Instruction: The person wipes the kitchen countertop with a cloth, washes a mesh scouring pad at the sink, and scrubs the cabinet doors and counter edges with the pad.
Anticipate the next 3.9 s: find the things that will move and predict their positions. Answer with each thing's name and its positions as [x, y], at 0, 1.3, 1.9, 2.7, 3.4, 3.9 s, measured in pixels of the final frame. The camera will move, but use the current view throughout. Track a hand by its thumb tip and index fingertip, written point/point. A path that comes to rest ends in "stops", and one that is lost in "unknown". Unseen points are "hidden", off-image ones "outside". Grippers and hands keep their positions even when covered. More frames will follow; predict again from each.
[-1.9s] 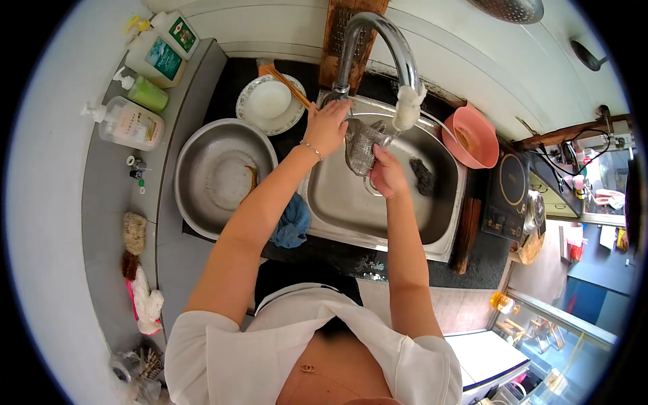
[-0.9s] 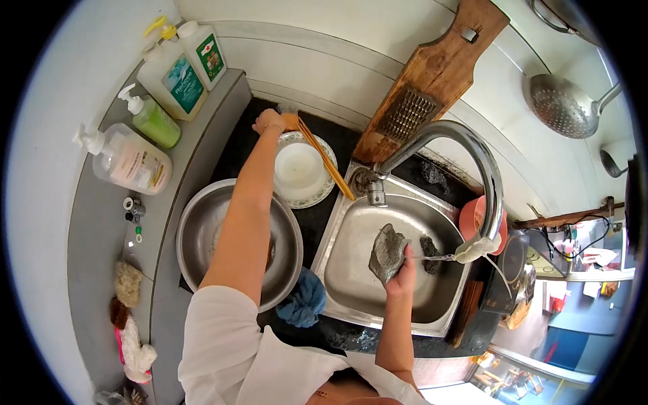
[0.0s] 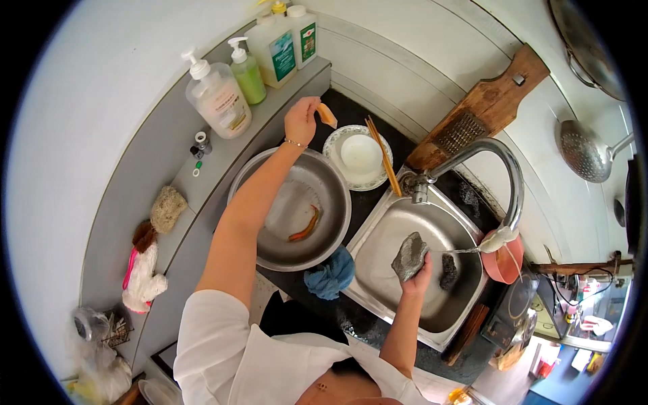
silver mesh scouring cloth: [409, 257] [414, 260] [414, 259] [442, 241] [437, 239] [432, 240]
orange sponge: [327, 114] [320, 53] [320, 57] stops
left hand: [313, 104]/[315, 103] [316, 56]/[311, 60] [322, 62]/[311, 64] [441, 225]/[445, 243] [433, 229]/[430, 227] [436, 229]/[447, 244]
right hand: [429, 252]/[419, 243] [431, 260]/[424, 247] [431, 258]/[423, 247] [439, 245]/[444, 238] [450, 233]/[446, 225] [442, 238]/[441, 233]

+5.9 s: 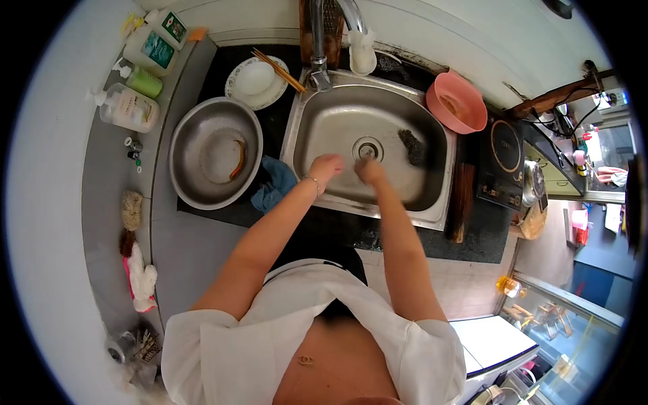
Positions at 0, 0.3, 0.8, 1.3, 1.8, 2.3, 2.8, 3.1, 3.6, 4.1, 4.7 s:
silver mesh scouring cloth: [366, 156] [368, 134] [346, 155] [344, 160] [338, 141] [298, 135] [146, 127] [113, 107] [105, 102] [103, 111] [102, 112]
left hand: [339, 158]/[342, 160] [334, 156]/[337, 157] [337, 147]/[339, 145] [325, 136]/[326, 136] [316, 135]/[303, 119] [246, 124]/[244, 124] [122, 138]/[129, 125] [94, 128]/[101, 110] [87, 121]/[96, 101] [84, 130]/[89, 110] [84, 131]/[88, 111]
right hand: [353, 160]/[358, 161] [369, 126]/[363, 125] [365, 136]/[342, 138] [362, 156]/[363, 153] [368, 144]/[368, 136] [348, 113]/[335, 111] [160, 103]/[161, 95] [107, 74]/[115, 79] [86, 96]/[106, 85] stops

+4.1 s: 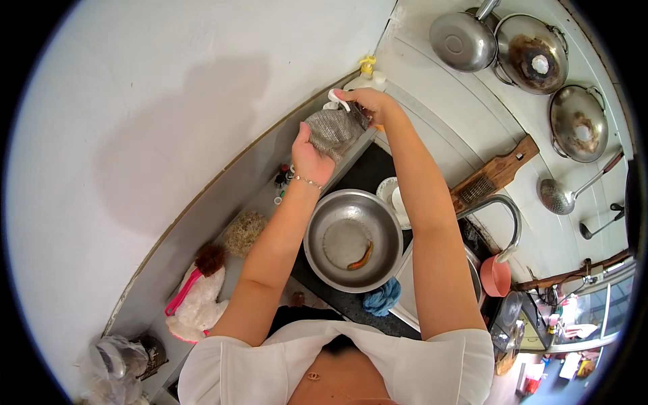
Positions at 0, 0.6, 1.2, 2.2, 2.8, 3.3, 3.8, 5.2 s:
silver mesh scouring cloth: [335, 131] [335, 131] [340, 128] [472, 384] outside outside outside outside
left hand: [304, 121]/[328, 113] [303, 121]/[327, 111] [309, 121]/[333, 110] [473, 379]/[473, 384] outside outside outside outside
right hand: [331, 92]/[337, 105] [332, 92]/[339, 107] [350, 92]/[346, 103] [468, 392]/[476, 387] outside outside outside outside

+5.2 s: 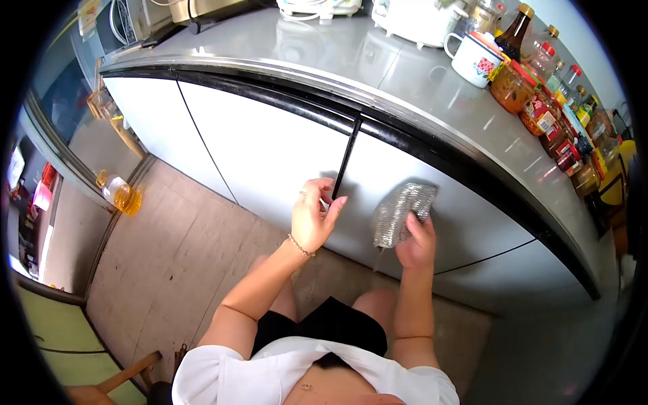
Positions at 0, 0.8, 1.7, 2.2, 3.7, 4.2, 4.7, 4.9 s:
silver mesh scouring cloth: [402, 212] [374, 206] [387, 191] [393, 213] [320, 82] [554, 224] [435, 132] [356, 87]
white cabinet door with black trim: [271, 157] [254, 197] [264, 178] [278, 161] stops
left hand: [342, 201]/[331, 181] [313, 131]/[316, 120] [353, 212]/[358, 184] [354, 255]/[367, 235] [323, 129]/[320, 96] [533, 247]/[543, 235] [414, 158]/[428, 129] [353, 124]/[359, 88]
right hand: [414, 216]/[409, 194] [408, 192]/[404, 163] [403, 174]/[401, 153] [424, 202]/[422, 186] [341, 126]/[344, 111] [549, 249]/[561, 235] [454, 163]/[456, 153] [375, 124]/[380, 124]

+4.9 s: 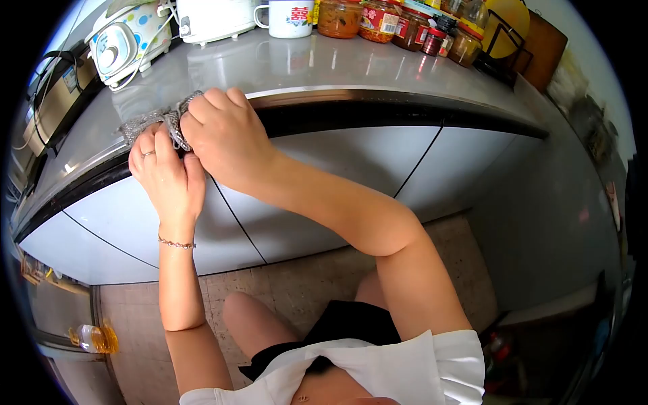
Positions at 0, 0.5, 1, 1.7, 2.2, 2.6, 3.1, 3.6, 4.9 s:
silver mesh scouring cloth: [167, 123] [461, 101] [356, 89] [186, 115] [57, 189] [141, 132] [40, 204] [110, 153] [142, 164]
left hand: [188, 153]/[172, 120] [453, 132]/[457, 114] [368, 135]/[375, 105] [191, 159]/[185, 123] [69, 206]/[60, 190] [142, 182]/[136, 155] [54, 211]/[42, 202] [118, 197]/[109, 174] [160, 201]/[146, 176]
right hand: [199, 141]/[203, 137] [469, 114]/[473, 104] [395, 108]/[394, 95] [237, 125]/[224, 116] [73, 190]/[70, 188] [185, 145]/[164, 131] [52, 208]/[52, 205] [142, 156]/[126, 149] [170, 188]/[157, 167]

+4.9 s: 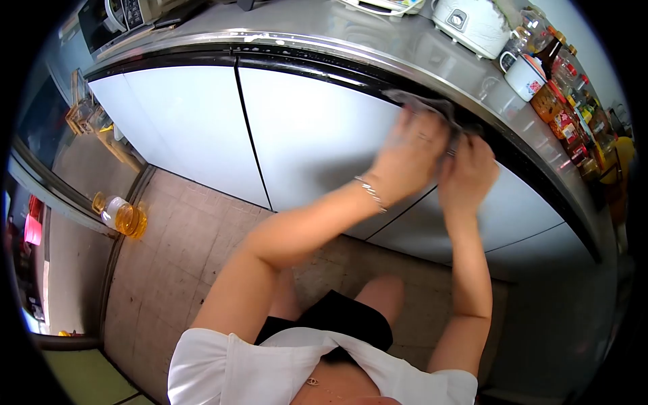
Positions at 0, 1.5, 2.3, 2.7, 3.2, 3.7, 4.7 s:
silver mesh scouring cloth: [437, 114] [217, 63] [371, 94] [304, 47] [464, 96] [376, 65] [316, 45]
left hand: [431, 155]/[441, 129] [244, 79]/[234, 64] [360, 127]/[362, 106] [314, 83]/[307, 48] [446, 135]/[462, 109] [355, 93]/[368, 67] [319, 78]/[322, 55]
right hand: [453, 155]/[460, 133] [247, 86]/[250, 75] [397, 125]/[398, 108] [338, 76]/[338, 59] [478, 142]/[482, 121] [392, 97]/[391, 78] [347, 74]/[346, 63]

